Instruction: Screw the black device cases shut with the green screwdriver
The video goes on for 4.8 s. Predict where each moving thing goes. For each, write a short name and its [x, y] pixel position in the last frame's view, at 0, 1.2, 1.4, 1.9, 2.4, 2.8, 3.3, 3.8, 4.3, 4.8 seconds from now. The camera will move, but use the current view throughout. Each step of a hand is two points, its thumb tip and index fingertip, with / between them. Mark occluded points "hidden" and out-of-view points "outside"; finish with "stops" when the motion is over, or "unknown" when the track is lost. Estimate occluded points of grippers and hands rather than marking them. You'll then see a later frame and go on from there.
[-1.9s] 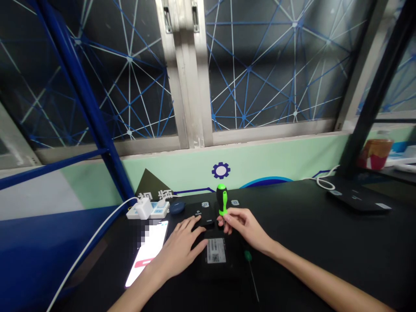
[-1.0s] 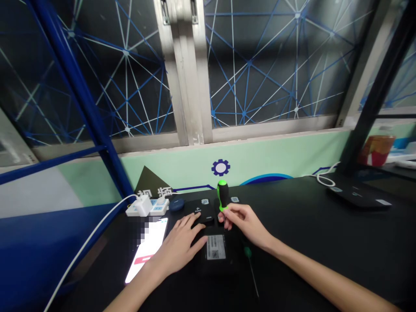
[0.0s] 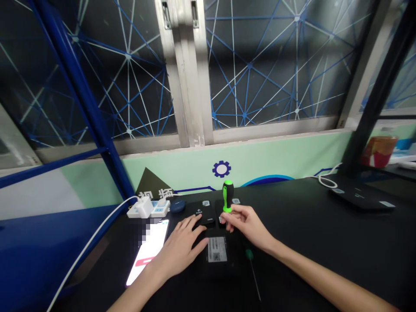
bright green and black screwdriver: [228, 204] [226, 205] [225, 205] [231, 205] [242, 200] [240, 205] [242, 202] [241, 202] [233, 206] [225, 206]
left hand: [207, 240]/[208, 229] [207, 240]/[206, 232] [207, 240]/[205, 233] [209, 240]/[202, 238] [208, 240]/[199, 242] [207, 240]/[194, 250] [202, 237]/[193, 247] [204, 237]/[190, 255] [203, 235]/[205, 219] [203, 236]/[204, 219]
right hand: [224, 214]/[223, 221] [223, 217]/[224, 221] [226, 212]/[222, 219] [226, 213]/[223, 209] [239, 200]/[240, 197] [238, 201]/[239, 203] [242, 197]/[241, 198] [242, 199]/[240, 196] [232, 206]/[228, 204] [225, 213]/[221, 213]

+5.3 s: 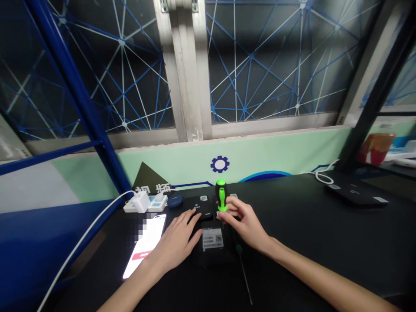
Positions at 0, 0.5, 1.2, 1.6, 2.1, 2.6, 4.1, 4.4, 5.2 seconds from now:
right hand: [221, 213]/[220, 208] [222, 211]/[221, 207] [220, 213]/[225, 208] [220, 216]/[220, 214] [218, 215]/[219, 215] [220, 215]/[219, 216] [224, 217]/[223, 220] stops

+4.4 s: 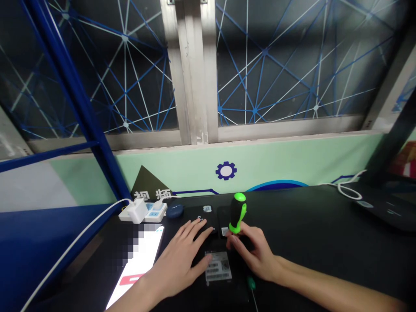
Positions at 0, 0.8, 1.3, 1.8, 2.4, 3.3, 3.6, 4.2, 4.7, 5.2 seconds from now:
right hand: [232, 239]/[230, 244] [230, 241]/[230, 245] [232, 245]/[229, 246] [232, 243]/[227, 244] [234, 243]/[226, 238] [234, 243]/[228, 243] [233, 242]/[228, 242] [231, 242]/[226, 239] [234, 242]/[226, 238] [233, 242]/[225, 232]

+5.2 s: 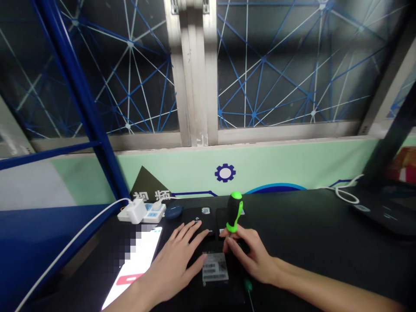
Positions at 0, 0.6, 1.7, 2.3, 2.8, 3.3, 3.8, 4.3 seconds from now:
right hand: [230, 242]/[222, 232] [229, 242]/[222, 238] [229, 241]/[222, 241] [227, 241]/[224, 243] [225, 244]/[225, 245] stops

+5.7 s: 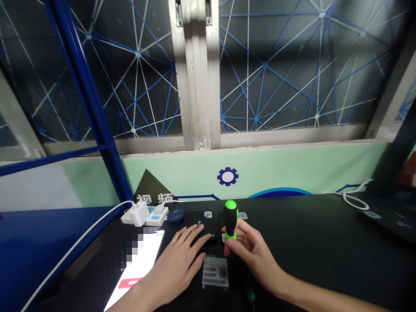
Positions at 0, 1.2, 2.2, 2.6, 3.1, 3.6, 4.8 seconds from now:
right hand: [226, 240]/[227, 238] [227, 242]/[223, 230] [226, 241]/[225, 234] [230, 242]/[224, 233] [235, 246]/[226, 236] [227, 246]/[228, 230] [231, 247]/[230, 238]

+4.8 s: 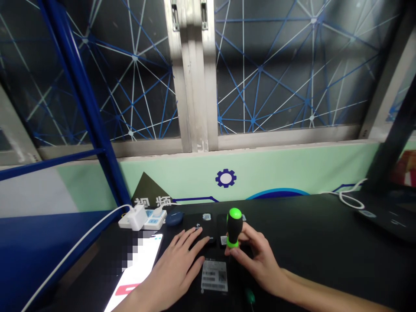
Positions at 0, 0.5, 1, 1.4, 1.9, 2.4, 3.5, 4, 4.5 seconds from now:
right hand: [229, 249]/[228, 240] [232, 245]/[228, 244] [230, 248]/[228, 245] [230, 248]/[225, 236] [228, 248]/[229, 241] [228, 246]/[227, 242] [233, 247]/[225, 240] [229, 248]/[224, 241] [226, 253]/[219, 250]

